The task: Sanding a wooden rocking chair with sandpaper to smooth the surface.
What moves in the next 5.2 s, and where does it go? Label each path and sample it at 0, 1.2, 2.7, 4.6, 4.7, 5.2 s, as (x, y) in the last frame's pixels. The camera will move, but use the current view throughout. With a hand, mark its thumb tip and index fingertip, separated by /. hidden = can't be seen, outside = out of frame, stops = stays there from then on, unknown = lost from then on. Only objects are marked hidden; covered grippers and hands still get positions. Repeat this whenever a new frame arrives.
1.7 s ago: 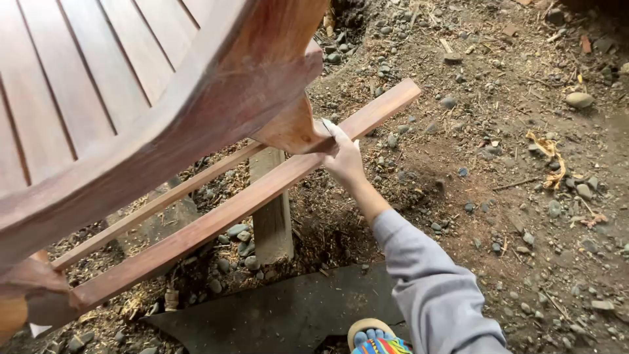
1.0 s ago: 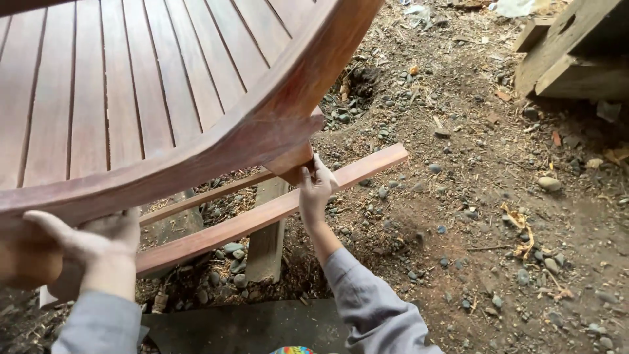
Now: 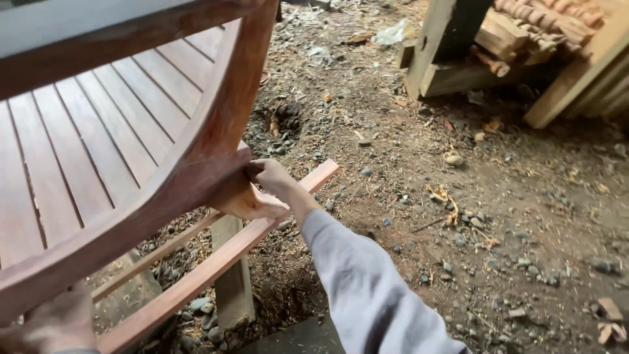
small folded gray sandpaper: (252, 170) (255, 186) (270, 193) (296, 216) (285, 217) (299, 218)
left hand: (64, 268)/(63, 267) (49, 289)/(82, 264) (27, 320)/(69, 281) (33, 316)/(78, 284) (40, 314)/(79, 276) (36, 322)/(85, 280)
right hand: (252, 178)/(241, 175) (237, 209)/(244, 186) (243, 204)/(266, 193) (297, 206)/(288, 209) (286, 211)/(291, 211) (301, 207)/(294, 211)

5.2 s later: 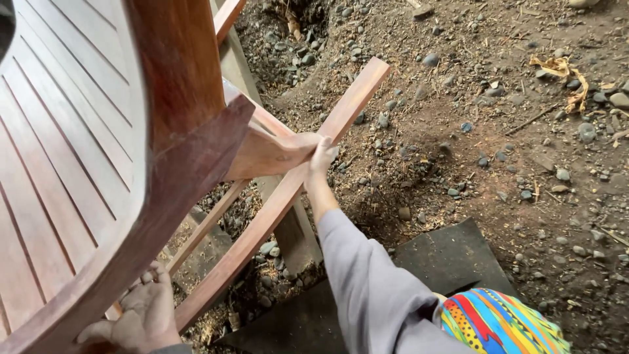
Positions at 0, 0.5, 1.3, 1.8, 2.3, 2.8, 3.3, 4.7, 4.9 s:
small folded gray sandpaper: (331, 149) (332, 144) (322, 159) (327, 155) (343, 104) (285, 141) (258, 123) (227, 87) (225, 133)
left hand: (77, 337)/(109, 285) (81, 326)/(113, 272) (85, 304)/(89, 286) (59, 317)/(87, 289) (67, 301)/(76, 289) (51, 337)/(72, 284) (47, 336)/(76, 276) stops
right hand: (329, 136)/(324, 141) (328, 138)/(326, 134) (318, 158)/(322, 154) (325, 149)/(333, 144) (357, 116)/(343, 104) (299, 151)/(282, 131) (254, 140)/(251, 125) (233, 108)/(229, 78) (216, 182)/(204, 145)

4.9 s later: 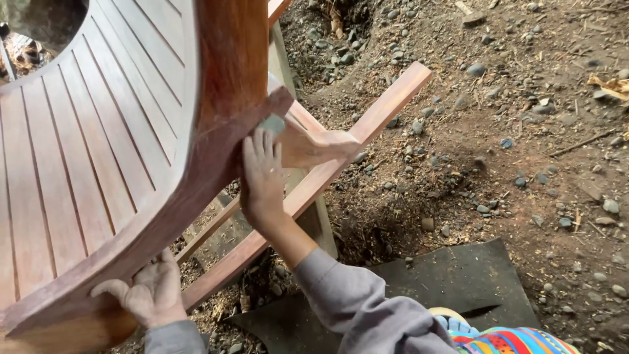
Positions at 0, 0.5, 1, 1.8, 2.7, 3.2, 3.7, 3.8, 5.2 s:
small folded gray sandpaper: (271, 126) (209, 187) (208, 163) (235, 114) outside outside outside outside hidden
left hand: (93, 290)/(119, 241) (97, 288)/(123, 255) (109, 281)/(143, 239) (140, 256)/(174, 224) (154, 246)/(190, 226) (164, 238)/(198, 217) (163, 237)/(199, 214) (160, 238)/(196, 215) (226, 229)/(231, 221)
right hand: (256, 172)/(251, 135) (195, 232)/(188, 197) (193, 216)/(186, 188) (191, 173)/(205, 121) outside outside (159, 73)/outside (180, 91)/outside outside

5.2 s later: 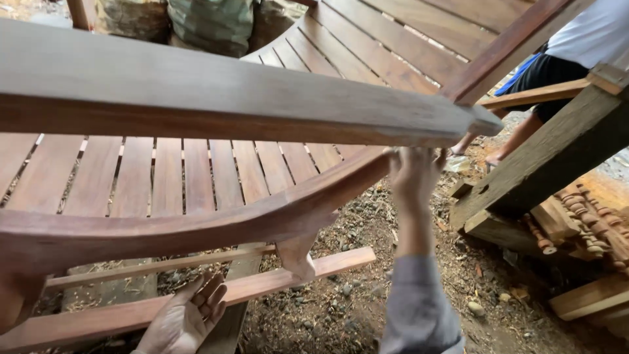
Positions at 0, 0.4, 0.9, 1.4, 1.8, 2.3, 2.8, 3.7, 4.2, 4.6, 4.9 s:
small folded gray sandpaper: hidden hidden (368, 167) (337, 206) (345, 200) (340, 208) (383, 182) (342, 214) (332, 220) (333, 219) (336, 225)
left hand: (201, 278)/(208, 274) (199, 282)/(210, 276) (202, 286)/(214, 281) (207, 289)/(223, 283) (199, 290)/(211, 285) (199, 295)/(213, 290) (206, 294)/(216, 291) (208, 296)/(221, 291) (209, 298)/(220, 296) (213, 298)/(223, 296) (213, 300)/(223, 297)
right hand: (386, 152)/(392, 149) (403, 143)/(404, 163) (362, 170)/(355, 173) (310, 212)/(342, 192) (316, 208)/(355, 193) (307, 223)/(344, 204) (350, 194)/(391, 184) (348, 218)/(347, 214) (336, 201)/(332, 200) (331, 204)/(337, 195) (333, 205)/(338, 206)

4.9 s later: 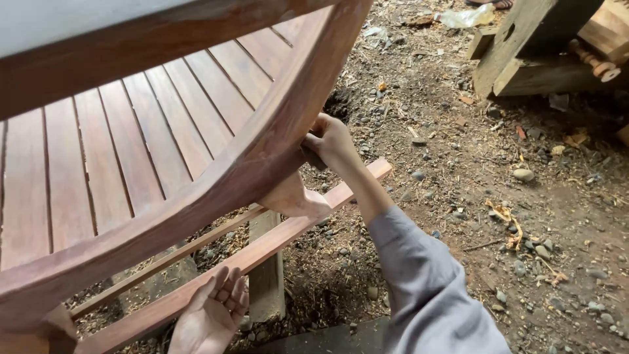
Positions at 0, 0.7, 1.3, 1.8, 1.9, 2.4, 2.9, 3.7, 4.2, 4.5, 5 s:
small folded gray sandpaper: (313, 155) (323, 127) (309, 136) (308, 141) (310, 145) (308, 139) (310, 186) (303, 177) (295, 184) (312, 203) (314, 207)
left hand: (215, 278)/(228, 270) (216, 279)/(229, 271) (222, 272)/(233, 265) (219, 275)/(231, 266) (220, 276)/(232, 265) (223, 275)/(234, 268) (216, 280)/(227, 271) (228, 274)/(240, 264) (227, 276)/(238, 266) (225, 277)/(238, 268) (221, 281)/(233, 270)
right hand: (301, 135)/(306, 134) (323, 114)/(328, 119) (300, 126)/(289, 129) (314, 145)/(299, 144) (315, 149)/(300, 146) (326, 142)/(300, 136) (283, 194)/(294, 185) (291, 189)/(307, 172) (281, 203)/(300, 183) (291, 204)/(308, 191) (302, 205)/(306, 191)

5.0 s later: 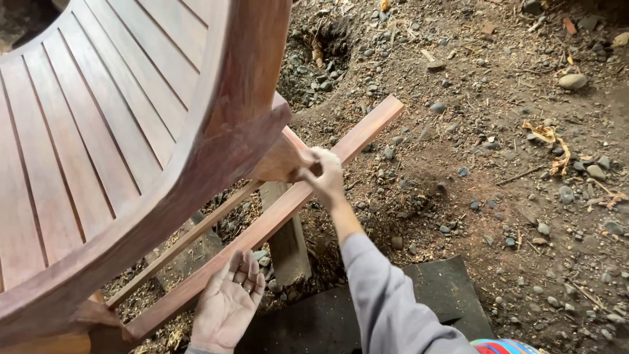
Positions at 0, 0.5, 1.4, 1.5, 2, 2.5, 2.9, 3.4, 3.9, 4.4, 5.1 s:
small folded gray sandpaper: (314, 169) (307, 155) (302, 172) (308, 170) (336, 163) (311, 177) (295, 174) (302, 164) (286, 169) (276, 154) (290, 169)
left hand: (227, 262)/(239, 248) (235, 258)/(248, 245) (233, 265)/(246, 251) (235, 262)/(248, 249) (241, 263)/(255, 251) (242, 269)/(253, 255) (242, 266)/(250, 255) (244, 268)/(252, 256) (251, 270)/(252, 257) (235, 270)/(242, 272) (244, 269)/(253, 272)
right hand: (298, 171)/(305, 152) (284, 179)/(293, 149) (287, 180)/(318, 172) (303, 175)/(310, 170) (329, 160)/(337, 158) (304, 173)/(322, 175) (265, 192)/(299, 167) (275, 177)/(304, 150) (258, 185)/(280, 156) (250, 182)/(285, 144) (264, 176)/(300, 159)

